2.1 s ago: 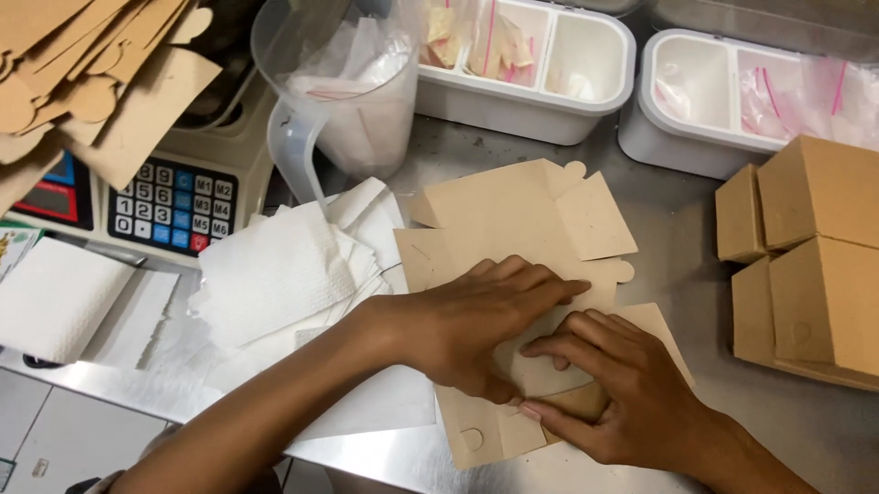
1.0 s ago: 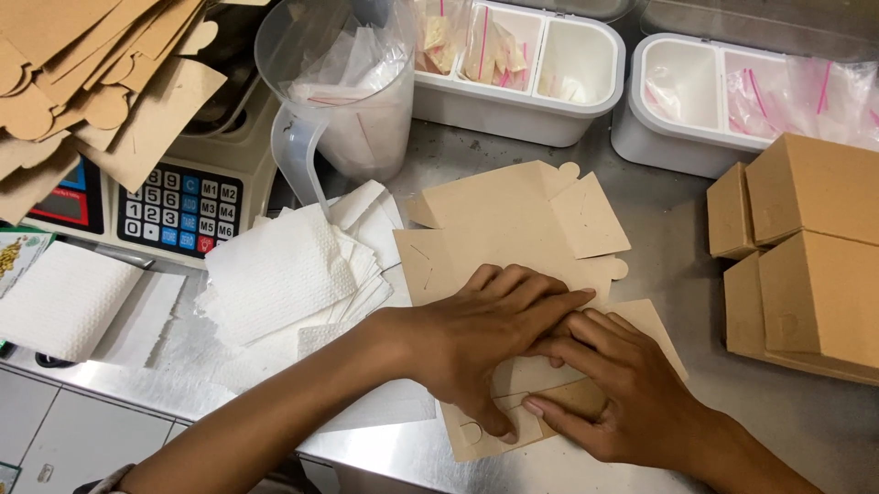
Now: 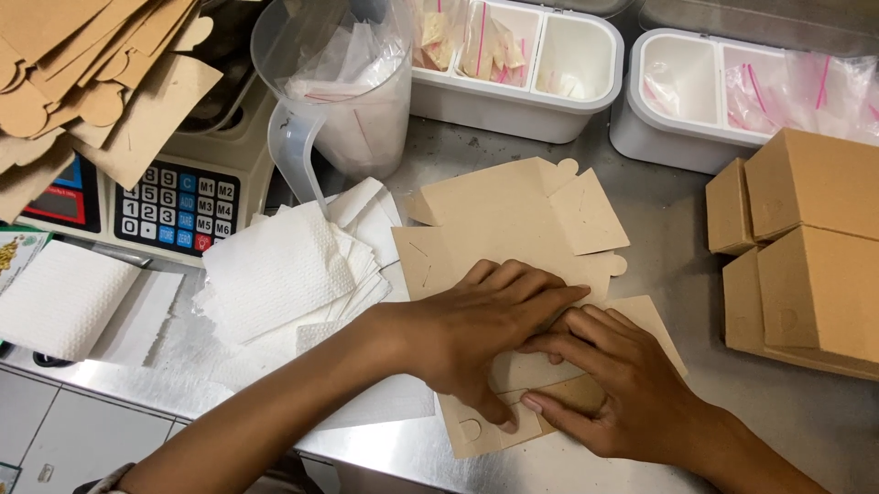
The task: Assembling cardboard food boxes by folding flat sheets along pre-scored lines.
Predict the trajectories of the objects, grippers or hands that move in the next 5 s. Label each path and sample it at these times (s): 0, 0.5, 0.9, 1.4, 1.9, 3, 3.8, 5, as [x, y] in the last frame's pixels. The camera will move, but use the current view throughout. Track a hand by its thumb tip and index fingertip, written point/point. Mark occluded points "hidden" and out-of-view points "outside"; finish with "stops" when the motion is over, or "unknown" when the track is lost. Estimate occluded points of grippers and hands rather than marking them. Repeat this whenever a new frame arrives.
flat brown cardboard box blank: [526, 302] [527, 302] [528, 304] [528, 306] [529, 306] [552, 335] [561, 359] [516, 332]
left hand: [513, 440]/[587, 293] [506, 430]/[585, 300] [505, 401]/[577, 305] [512, 433]/[585, 297] [515, 450]/[592, 293] [542, 470]/[578, 393] outside/[559, 488] [559, 386]/[529, 348]
right hand: [523, 399]/[527, 349] [523, 398]/[526, 350] [523, 399]/[525, 351] [523, 398]/[527, 352] [524, 397]/[530, 351] [683, 417]/[665, 399] [705, 405]/[684, 401] [596, 367]/[576, 334]

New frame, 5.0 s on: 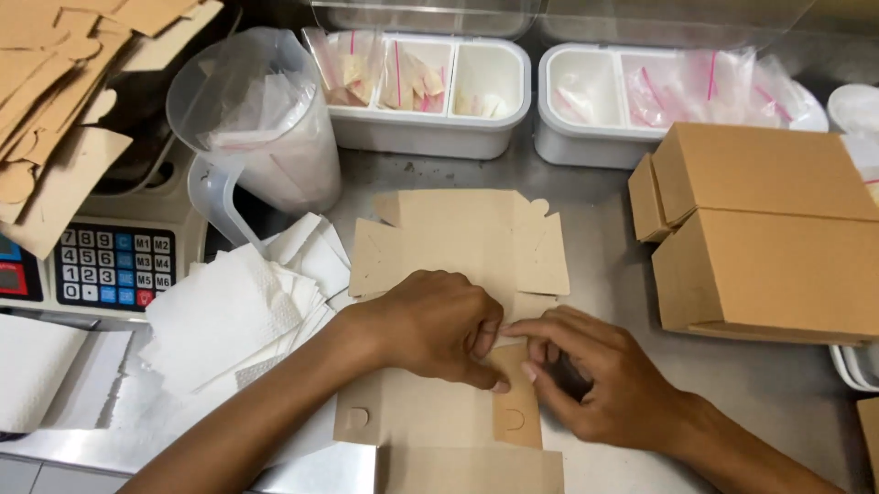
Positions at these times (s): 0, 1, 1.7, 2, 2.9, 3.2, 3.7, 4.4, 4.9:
right hand: [529, 367]/[504, 338] [519, 367]/[512, 289] [518, 431]/[504, 288] [523, 357]/[515, 276] [524, 444]/[503, 291] [519, 402]/[506, 285] [525, 346]/[510, 279] [525, 452]/[503, 294] [524, 356]/[510, 279]

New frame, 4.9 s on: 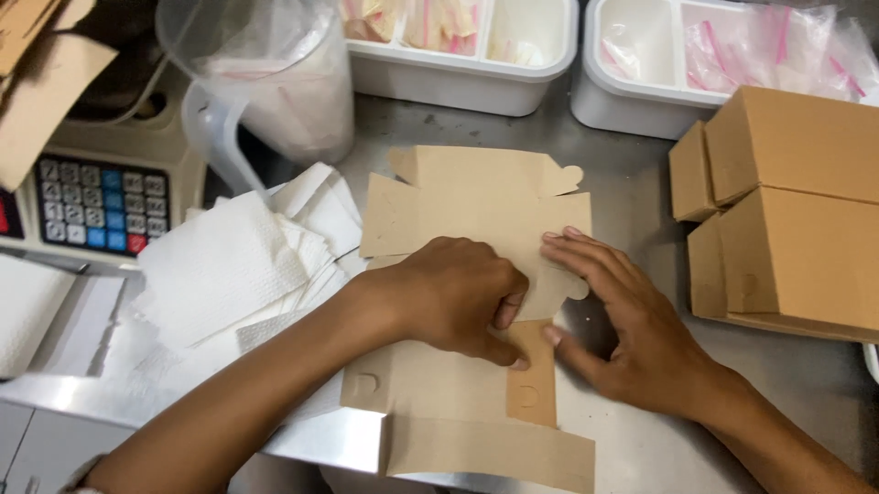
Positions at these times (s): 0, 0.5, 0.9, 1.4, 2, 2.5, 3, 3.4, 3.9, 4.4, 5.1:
flat brown cardboard box blank: [471, 313] [476, 308] [462, 305] [464, 301] [490, 314] [512, 299] stops
left hand: [520, 369]/[492, 329] [484, 345]/[470, 307] [353, 311]/[345, 291] [399, 317]/[380, 327] [415, 342]/[442, 296] [432, 335]/[452, 291] [431, 396]/[476, 274] [434, 310]/[452, 278] [440, 322]/[458, 279] [432, 351]/[459, 284] [440, 380]/[474, 268]
right hand: [547, 331]/[541, 250] [553, 354]/[531, 250] [556, 398]/[499, 265] [484, 329]/[476, 304] [452, 350]/[465, 273] [473, 335]/[485, 243] stops

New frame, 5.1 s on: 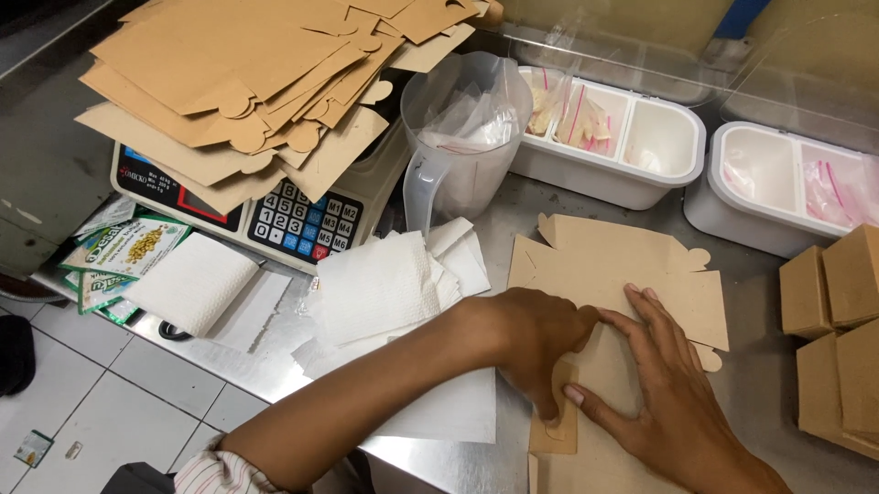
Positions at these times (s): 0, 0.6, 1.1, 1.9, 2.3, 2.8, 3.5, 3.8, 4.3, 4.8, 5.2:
flat brown cardboard box blank: [622, 368] [625, 370] [626, 367] [628, 368] [628, 371] [636, 378] [596, 366] [567, 379] [569, 391] [558, 383] [535, 386]
left hand: [552, 430]/[584, 334] [545, 367]/[566, 342] [541, 397]/[567, 346] [545, 362]/[564, 348] [542, 398]/[567, 349] [552, 399]/[565, 375] [578, 253]/[582, 237] [575, 296]/[558, 248] [612, 357]/[626, 299] [608, 356]/[674, 325] [620, 371]/[641, 351]
right hand: [571, 395]/[592, 311] [571, 395]/[594, 314] [572, 394]/[595, 311] [574, 393]/[596, 312] [574, 393]/[598, 310] [731, 424]/[706, 423] [730, 384]/[733, 404] [682, 394]/[712, 413] [691, 408]/[756, 441] [658, 386]/[668, 384] [678, 354]/[684, 313]

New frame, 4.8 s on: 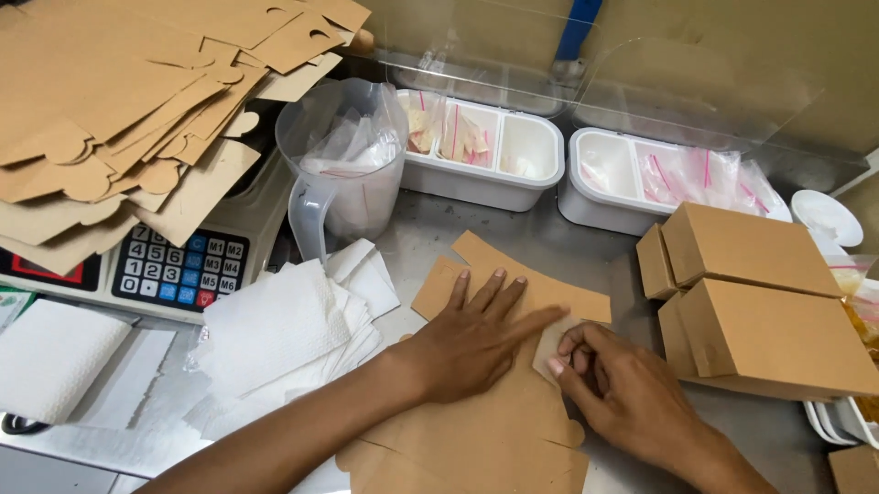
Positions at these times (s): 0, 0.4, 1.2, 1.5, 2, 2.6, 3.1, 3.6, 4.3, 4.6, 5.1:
flat brown cardboard box blank: [474, 384] [453, 392] [461, 384] [456, 382] [452, 387] [444, 386] [446, 386] [460, 375] [473, 379] [487, 382] [500, 393]
left hand: [513, 349]/[561, 310] [524, 361]/[540, 338] [519, 365]/[535, 337] [520, 365]/[536, 335] [519, 367]/[538, 338] [520, 364]/[539, 336] [517, 365]/[538, 336] [436, 271]/[447, 260] [462, 274]/[458, 253] [480, 301]/[487, 294] [455, 280]/[473, 273]
right hand: [556, 367]/[565, 364] [567, 335]/[566, 298] [538, 378]/[548, 296] [533, 393]/[544, 299] [551, 360]/[552, 292] [561, 343]/[554, 290] [536, 392]/[547, 290] [573, 329]/[558, 292] [571, 306]/[545, 292] [581, 296]/[546, 280] [495, 349]/[475, 316]

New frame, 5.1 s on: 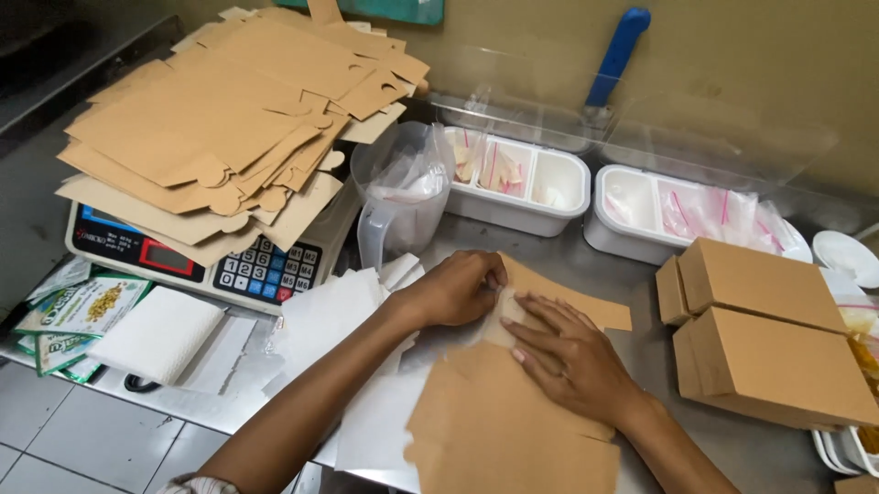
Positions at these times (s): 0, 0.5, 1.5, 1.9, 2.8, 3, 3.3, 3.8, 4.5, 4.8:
flat brown cardboard box blank: [519, 391] [535, 394] [548, 405] [555, 415] [553, 417] [549, 415] [546, 414] [548, 421] [564, 448] [534, 443]
white paper napkin sheet: [375, 423] [375, 423] [375, 423] [375, 423] [386, 466] [351, 439] [322, 349] [325, 337] stops
left hand: [485, 291]/[501, 286] [499, 310]/[496, 286] [493, 305]/[495, 280] [496, 370]/[506, 294] outside/[392, 487] [329, 442]/[338, 420] [307, 336]/[292, 323] [503, 358]/[470, 313] [438, 441]/[466, 473] [482, 478]/[509, 439]
right hand: [517, 352]/[501, 322] [521, 361]/[503, 332] [528, 362]/[509, 337] [539, 348]/[524, 338] [536, 348]/[525, 338] [534, 350]/[521, 337] [533, 348]/[523, 334] [608, 373]/[628, 322] [690, 479]/[663, 493] [602, 486]/[604, 431]

